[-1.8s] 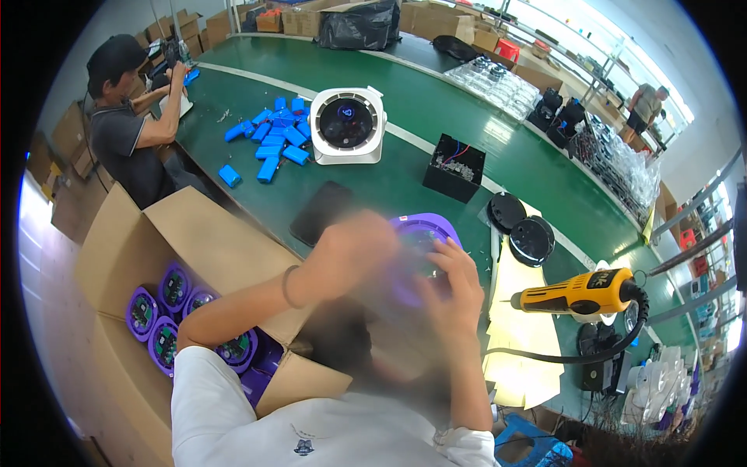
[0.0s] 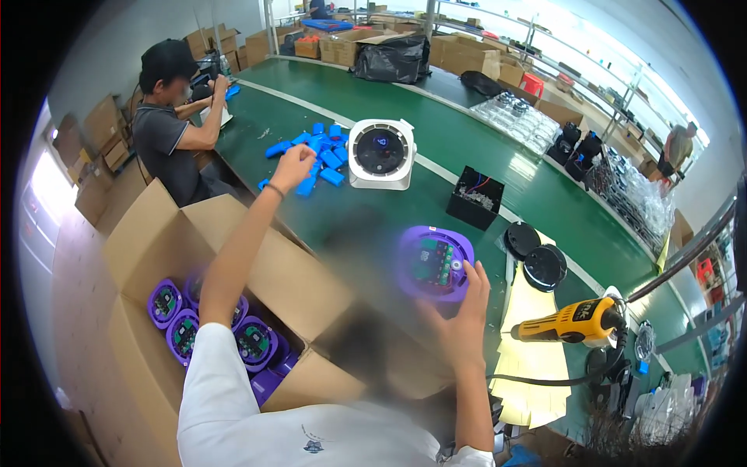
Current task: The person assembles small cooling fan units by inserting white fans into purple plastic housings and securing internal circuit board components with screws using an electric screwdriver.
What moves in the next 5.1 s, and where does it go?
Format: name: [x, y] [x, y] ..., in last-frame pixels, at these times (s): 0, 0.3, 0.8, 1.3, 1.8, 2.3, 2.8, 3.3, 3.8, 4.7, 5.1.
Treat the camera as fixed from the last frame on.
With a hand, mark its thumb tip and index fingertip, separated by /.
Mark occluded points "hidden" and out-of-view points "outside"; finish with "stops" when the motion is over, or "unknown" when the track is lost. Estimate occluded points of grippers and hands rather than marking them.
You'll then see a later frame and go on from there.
purple fan housing with circuit board: [434, 264] [438, 264] [515, 192] [512, 162] [552, 199] stops
purple fan housing with circuit board: [184, 336] [184, 336] [184, 336] [184, 336] [184, 336] [190, 328] [161, 300] [416, 236] [406, 278] [430, 275] [434, 273]
yellow electric screwdriver: [571, 323] [571, 323] [571, 323] [571, 323] [591, 288] [500, 298] [566, 261] [589, 263] [589, 256] [523, 222] [490, 230]
left hand: [317, 153]/[315, 150] [414, 260]/[408, 246] [494, 185]/[501, 181] [549, 189]/[533, 183] [244, 231]/[248, 226] [214, 322]/[172, 309] [166, 289]/[137, 265] [419, 275]/[437, 222] [398, 333]/[422, 320] [428, 311]/[459, 269] [431, 313]/[462, 271]
right hand: [425, 301]/[468, 265] [444, 300]/[479, 274] [473, 323]/[497, 302] [556, 340]/[606, 355] [587, 285]/[607, 272] [521, 273]/[524, 256] [554, 241]/[559, 227] [568, 239]/[575, 230] [559, 239]/[568, 235] [533, 221]/[520, 203] [539, 228]/[512, 205]

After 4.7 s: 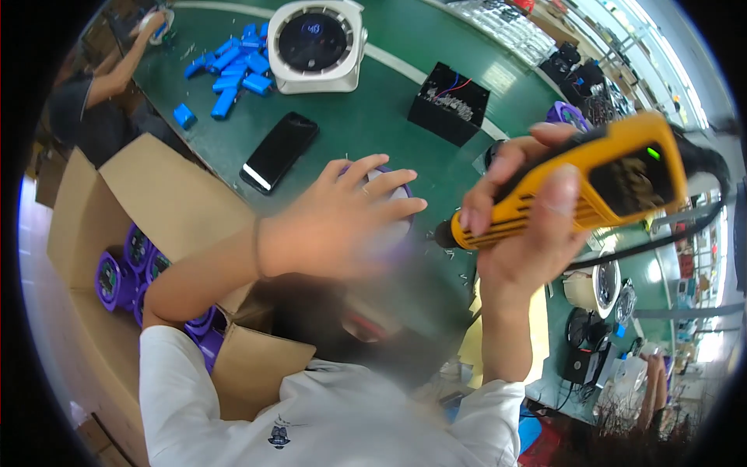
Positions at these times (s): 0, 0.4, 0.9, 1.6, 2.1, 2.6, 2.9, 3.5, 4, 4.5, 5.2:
purple fan housing with circuit board: [376, 214] [385, 210] [386, 211] [384, 211] [381, 208] [377, 211] [363, 201] [374, 202] stops
yellow electric screwdriver: [568, 187] [548, 202] [538, 212] [561, 224] [554, 212] [574, 216] [573, 203] [532, 187] [512, 179] [525, 179] [547, 181]
left hand: [375, 260]/[418, 204] [379, 263]/[422, 209] [378, 265]/[422, 211] [379, 264]/[421, 209] [380, 263]/[421, 208] [366, 266]/[416, 220] [370, 238]/[387, 166] [367, 247]/[409, 183] stops
right hand: [568, 173]/[530, 124] [581, 193]/[517, 125] [583, 191]/[519, 127] [586, 178]/[556, 138] [586, 192]/[540, 141] [620, 187]/[580, 141] [620, 174]/[577, 133] [590, 167]/[516, 116] [520, 116]/[494, 99] [522, 137]/[518, 116] [546, 151]/[529, 118]

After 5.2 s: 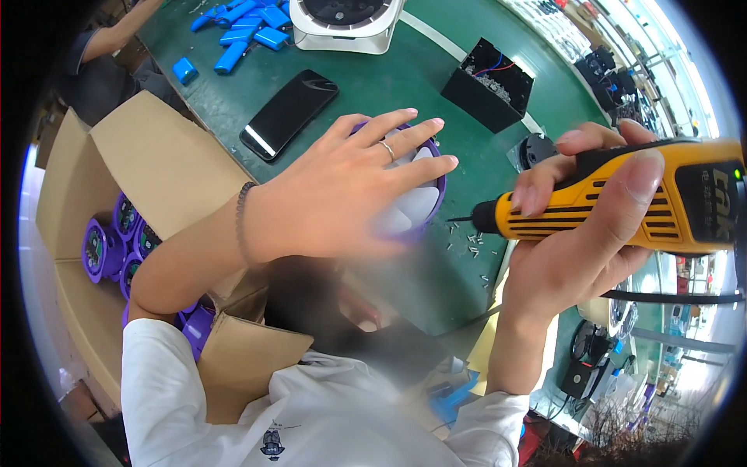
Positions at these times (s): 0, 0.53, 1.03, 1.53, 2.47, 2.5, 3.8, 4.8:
yellow electric screwdriver: [619, 200] [628, 196] [597, 196] [587, 198] [595, 191] [599, 194] [609, 214] [639, 201]
left hand: [391, 236]/[452, 162] [369, 232]/[444, 168] [381, 231]/[443, 171] [383, 233]/[443, 172] [383, 231]/[440, 172] [383, 231]/[440, 172] [377, 230]/[446, 167] [354, 228]/[437, 187]
right hand: [659, 179]/[617, 125] [686, 170]/[643, 130] [675, 202]/[592, 109] [676, 214]/[593, 109] [654, 171]/[598, 124] [652, 170]/[600, 125] [681, 208]/[620, 131] [673, 157]/[643, 138]

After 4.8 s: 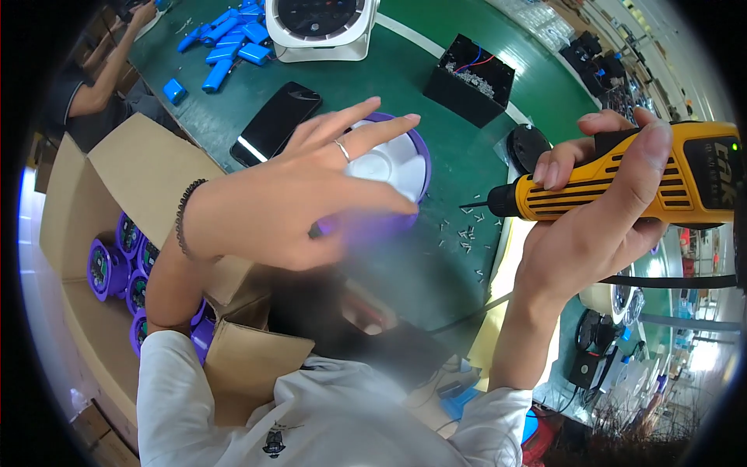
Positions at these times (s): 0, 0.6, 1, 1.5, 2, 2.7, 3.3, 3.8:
purple fan housing with circuit board: [375, 174] [382, 178] [383, 177] [382, 179] [381, 177] [379, 178] [372, 171] [362, 144]
yellow electric screwdriver: [623, 179] [588, 168] [577, 162] [609, 147] [592, 171] [613, 157] [631, 158] [659, 197]
left hand: [342, 231]/[418, 185] [368, 235]/[424, 174] [372, 236]/[426, 174] [368, 233]/[434, 174] [367, 233]/[431, 175] [361, 230]/[432, 178] [356, 225]/[426, 152] [347, 160]/[375, 91]
right hand: [652, 126]/[622, 113] [625, 135]/[571, 90] [566, 135]/[565, 90] [584, 92]/[583, 92] [632, 135]/[587, 96] [593, 96]/[584, 101] [636, 107]/[608, 92] [671, 158]/[655, 144]

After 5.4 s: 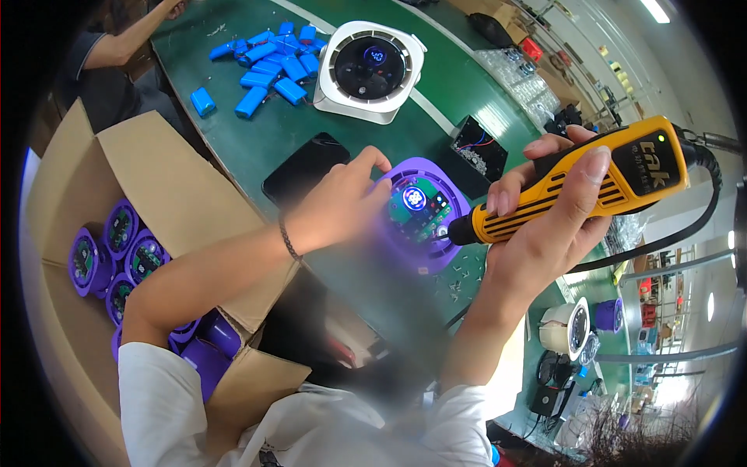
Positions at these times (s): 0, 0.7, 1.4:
right hand: [600, 145]/[567, 125] [606, 142]/[566, 129] [615, 152]/[576, 135]

